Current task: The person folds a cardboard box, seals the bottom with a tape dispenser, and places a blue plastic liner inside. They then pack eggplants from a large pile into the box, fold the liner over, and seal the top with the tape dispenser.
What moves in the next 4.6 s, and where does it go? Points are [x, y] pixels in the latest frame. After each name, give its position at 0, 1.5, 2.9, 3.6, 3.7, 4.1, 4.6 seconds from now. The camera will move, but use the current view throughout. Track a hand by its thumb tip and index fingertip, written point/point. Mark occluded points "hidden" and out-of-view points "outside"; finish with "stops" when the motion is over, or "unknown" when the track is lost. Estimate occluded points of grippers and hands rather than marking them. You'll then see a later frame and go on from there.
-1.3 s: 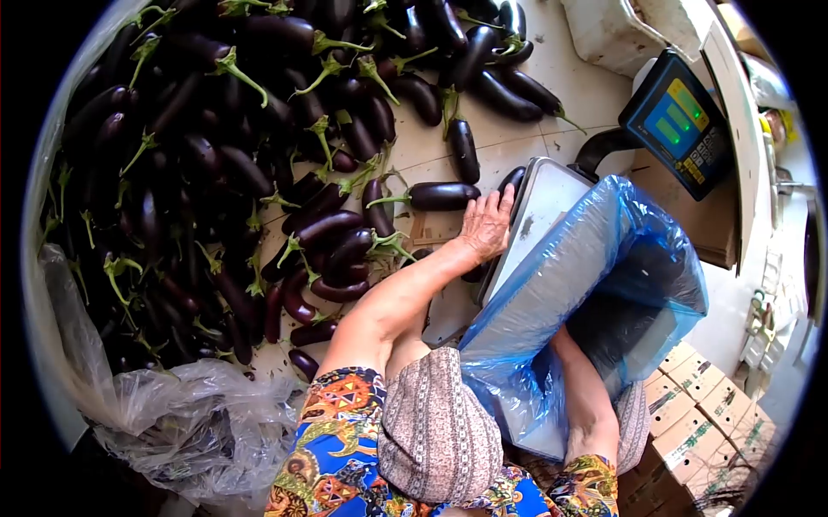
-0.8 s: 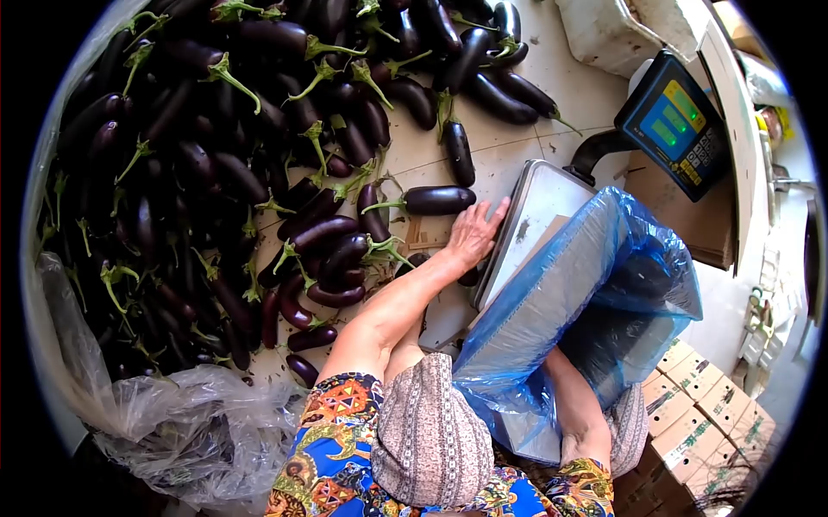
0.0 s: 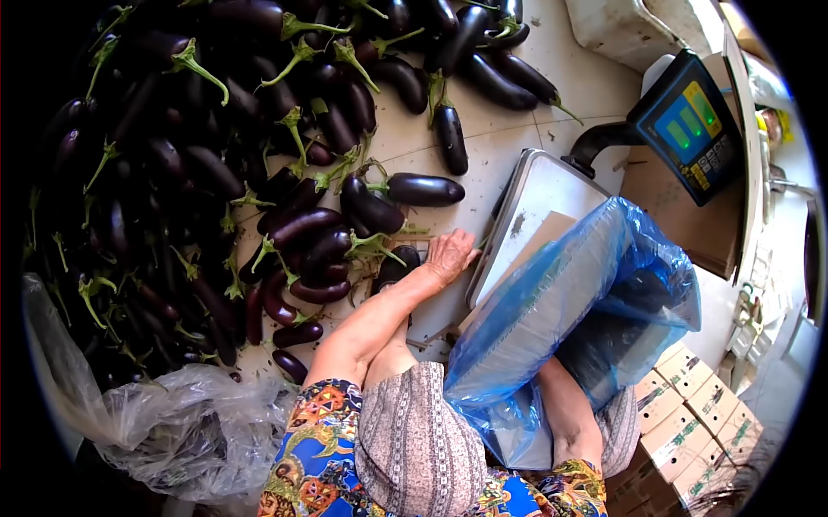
cardboard box: [569, 330] [600, 389] [583, 388] [561, 354] stops
blue plastic liner: [569, 323] [596, 382] [578, 381] [556, 348] stops
large purple eggplant: [58, 129] [58, 129] [58, 129] [78, 167] [83, 162] [598, 173] [620, 428]
left hand: [474, 257]/[468, 245] [520, 380]/[535, 350] [492, 365]/[497, 349] [85, 194]/[47, 183] [88, 194]/[56, 181] unknown
right hand: [501, 316]/[499, 303] [701, 384]/[715, 376] [693, 345]/[688, 313] [638, 340]/[665, 303] [664, 339]/[690, 317] [661, 470]/[731, 367] [617, 430]/[611, 392]

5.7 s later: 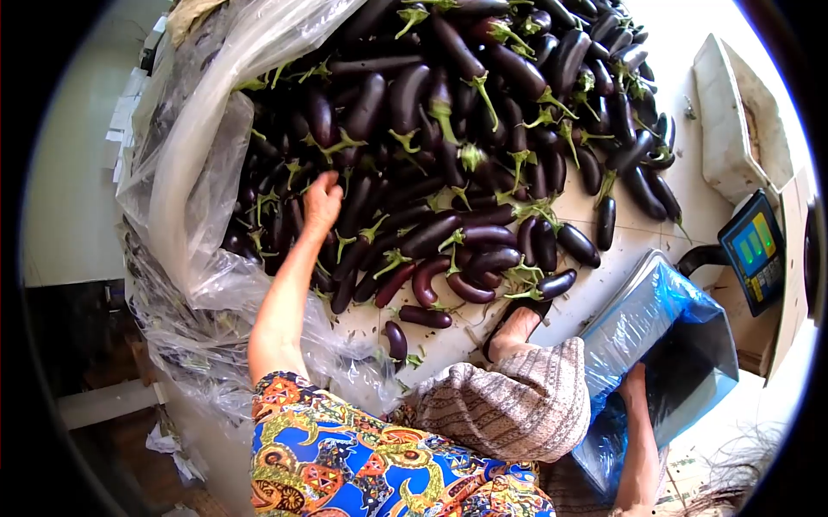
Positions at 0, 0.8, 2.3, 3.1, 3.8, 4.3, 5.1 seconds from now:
blue plastic liner: [644, 366] [644, 366] [644, 366] [644, 366] [639, 378] [642, 380] [646, 384]
long glossy eggplant: [326, 191] [510, 231] [646, 352] hidden hidden hidden [636, 354]
slender dark eggplant: hidden hidden hidden [351, 204] [437, 221] [644, 373] [621, 331]
left hand: [338, 186]/[335, 174] [491, 246]/[518, 252] [512, 296]/[514, 291] [378, 225]/[358, 206] [429, 240]/[448, 243] [683, 403]/[682, 371] [596, 380]/[596, 372]
right hand: [616, 362]/[619, 356] [684, 363]/[678, 339] [626, 357]/[659, 351] [627, 382]/[642, 363] [695, 393]/[714, 397] [705, 391]/[726, 394] [698, 408]/[712, 404]

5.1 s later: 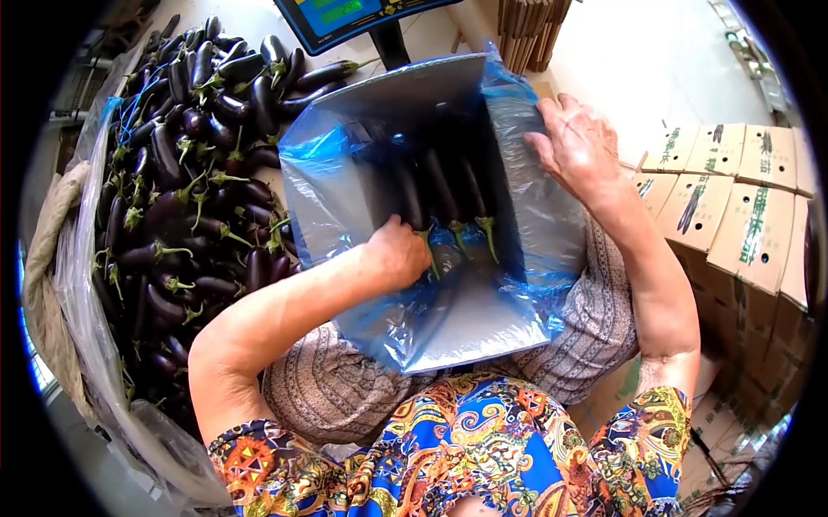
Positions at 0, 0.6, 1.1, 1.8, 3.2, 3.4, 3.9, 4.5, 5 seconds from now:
dark purple eggplant: [259, 278] [259, 278] [259, 278] [260, 284] [441, 210] [435, 214] [415, 226] [380, 250] [380, 250]
thick-stemmed purple eggplant: hidden hidden hidden hidden [262, 275] [262, 275] [264, 263] [235, 254] [451, 239]
left hand: [408, 270]/[406, 263] [350, 319]/[372, 298] [264, 319]/[260, 310] [259, 300]/[253, 295] [280, 304]/[270, 297] [283, 292]/[267, 287] [283, 255]/[266, 252] [187, 276]/[202, 218] [251, 246]/[255, 238]
right hand: [535, 134]/[546, 105] [473, 220]/[472, 205] [431, 248]/[431, 233] [429, 245]/[433, 227] [411, 233]/[435, 195] [412, 238]/[433, 196] [428, 250]/[427, 195] [308, 264]/[300, 158] [434, 217]/[470, 168]

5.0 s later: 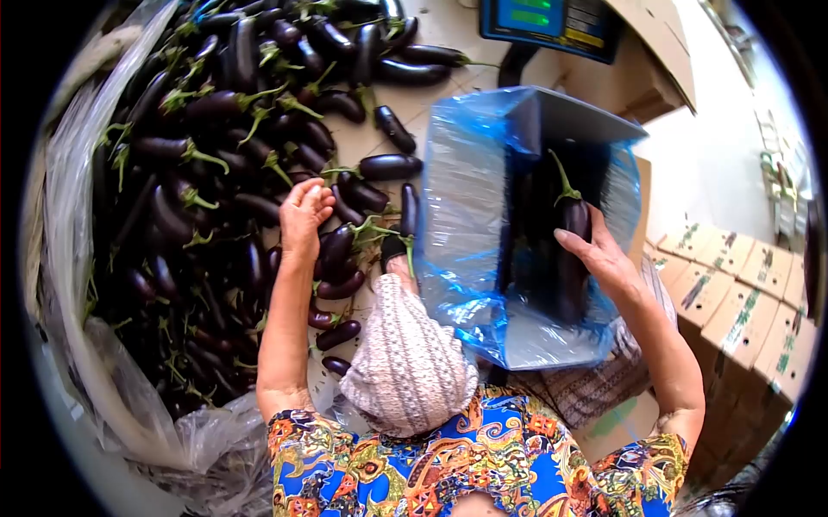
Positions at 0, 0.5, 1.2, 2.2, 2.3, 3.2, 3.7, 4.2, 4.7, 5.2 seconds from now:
thick-stemmed purple eggplant: [572, 256] [529, 229] [531, 249] stops
plump dark eggplant: [334, 248] [333, 243] [266, 190] [565, 233] [560, 238] [555, 248] stops
glossy purple eggplant: hidden hidden hidden hidden hidden hidden hidden [276, 277] [315, 266] [310, 258]
left hand: [317, 187]/[322, 181] [322, 206]/[316, 197] [294, 226]/[285, 199] [552, 208]/[553, 193] [528, 229]/[539, 207] [518, 208]/[531, 189] [348, 254]/[354, 246] [282, 303]/[257, 295] [321, 292]/[321, 287] [327, 285]/[311, 281]
right hand: [559, 233]/[579, 203] [522, 243]/[542, 202] [574, 207]/[573, 196] [553, 248]/[583, 231] [548, 255]/[585, 225] [643, 221]/[651, 220] [502, 226]/[497, 195] [518, 222]/[513, 186] [542, 238]/[539, 219] [567, 195]/[567, 173]

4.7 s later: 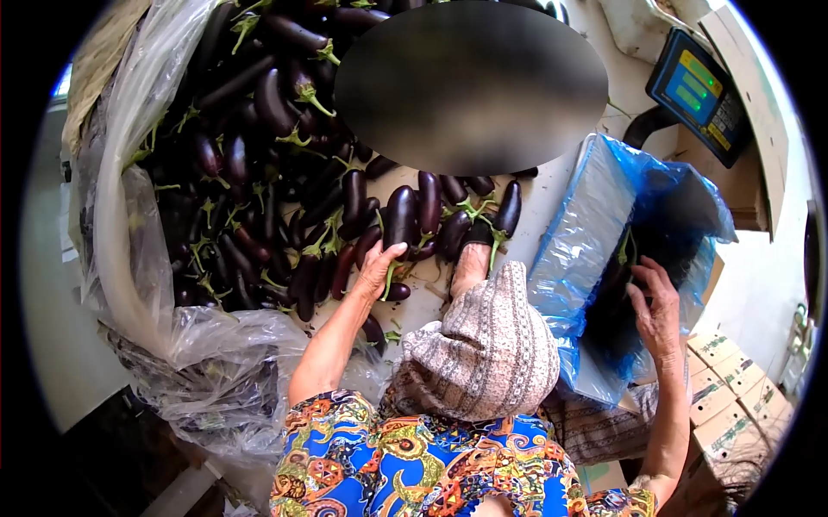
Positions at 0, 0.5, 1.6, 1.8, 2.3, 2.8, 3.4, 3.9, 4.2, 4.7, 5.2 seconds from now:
cardboard box: [627, 269] [627, 269] [622, 271] [623, 273] [618, 274] [619, 275] [610, 273] [616, 277] [615, 278] [613, 275] [607, 272]
blue plastic liner: [624, 269] [624, 269] [617, 267] [619, 268] [615, 268] [616, 269] [619, 268] [623, 275] [621, 273] [630, 270] [640, 276]
small glossy eggplant: [507, 208] [507, 208] [507, 208] [507, 208] [507, 208] [512, 212] [518, 204] [524, 195] [524, 195] hidden hidden
glossy purple eggplant: [400, 217] [393, 207] [425, 276] [425, 276] [425, 276] [425, 276] [425, 276] [425, 276] [425, 276] hidden hidden
short purple eggplant: [476, 172] [476, 172] [476, 172] [476, 172] [473, 160] [472, 162] [448, 160] [462, 171] [441, 192] [492, 179] [667, 261]
left hand: [399, 245]/[396, 239] [401, 240]/[383, 230] [415, 183]/[410, 161] [468, 167]/[464, 142] [492, 183]/[505, 172] [508, 200]/[522, 191] [464, 161]/[448, 153] [475, 183]/[460, 147] [448, 204]/[436, 189] [501, 190]/[504, 144] [651, 266]/[692, 243]
right hand: [634, 286]/[636, 269] [663, 260]/[670, 242] [698, 258]/[719, 240] [691, 262]/[715, 244] [684, 262]/[711, 243] [681, 261]/[709, 241] [696, 258]/[710, 242] [711, 257]/[709, 250] [711, 256]/[707, 251] [733, 251]/[723, 242] [686, 269]/[705, 258]

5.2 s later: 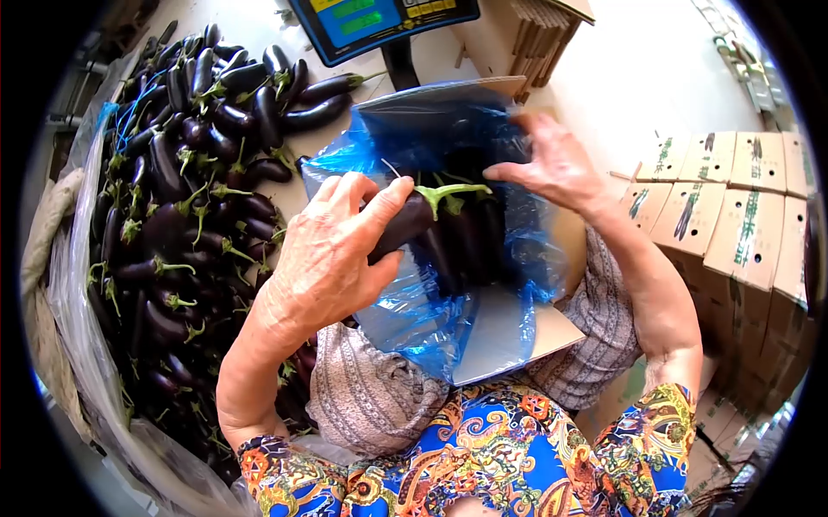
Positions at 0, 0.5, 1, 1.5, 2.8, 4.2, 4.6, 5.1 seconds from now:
blue plastic liner: [437, 233] [442, 231] [451, 223] [456, 216] [467, 219] [464, 224] [472, 242] [472, 242]
short purple eggplant: [397, 225] [431, 176] hidden hidden hidden [440, 159] [435, 141] [466, 199]
left hand: [382, 250]/[405, 179] [445, 195]/[458, 158] [443, 174]/[470, 154] [459, 171]/[465, 164] [423, 174]/[440, 152] [425, 170]/[448, 141] [407, 169]/[416, 119] [466, 231]/[494, 140]
right hand: [494, 168]/[520, 126] [537, 114]/[537, 117] [543, 109]/[544, 110] [546, 105]/[548, 108] [549, 112]/[549, 112] [565, 105]/[568, 84] [487, 252]/[479, 213] [492, 218]/[481, 172]

